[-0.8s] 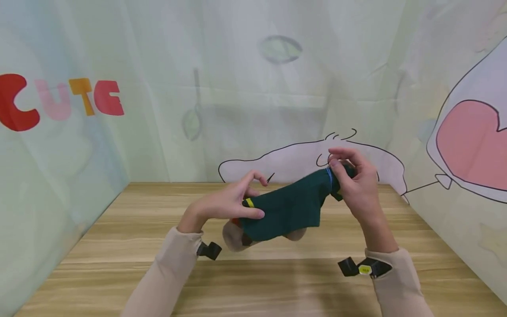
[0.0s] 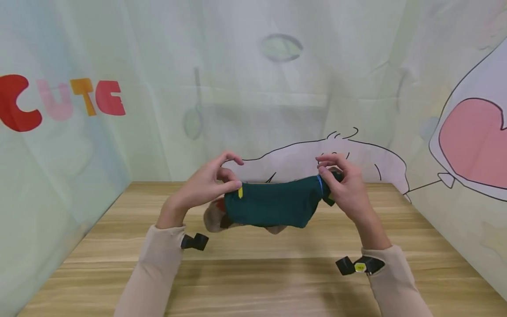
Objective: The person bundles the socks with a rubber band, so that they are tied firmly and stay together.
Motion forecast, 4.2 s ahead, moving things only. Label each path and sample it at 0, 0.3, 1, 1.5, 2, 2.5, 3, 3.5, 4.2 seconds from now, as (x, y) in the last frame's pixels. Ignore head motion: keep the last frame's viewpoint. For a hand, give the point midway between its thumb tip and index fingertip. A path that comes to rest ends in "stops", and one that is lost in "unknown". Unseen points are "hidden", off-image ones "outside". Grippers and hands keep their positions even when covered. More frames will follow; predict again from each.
bundle of dark green and brown socks: (276, 203) (275, 204) (293, 213) (290, 224) (284, 210) (268, 212) (264, 229) (265, 236) (264, 235)
left hand: (234, 175) (232, 179) (244, 201) (267, 213) (252, 192) (238, 191) (237, 209) (239, 217) (234, 216)
right hand: (308, 164) (302, 168) (308, 166) (308, 169) (315, 162) (295, 177) (284, 199) (283, 210) (276, 216)

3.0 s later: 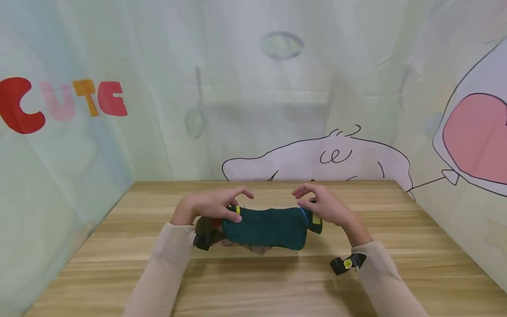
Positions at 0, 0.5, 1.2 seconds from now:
right hand: (286, 198) (285, 208) (278, 215)

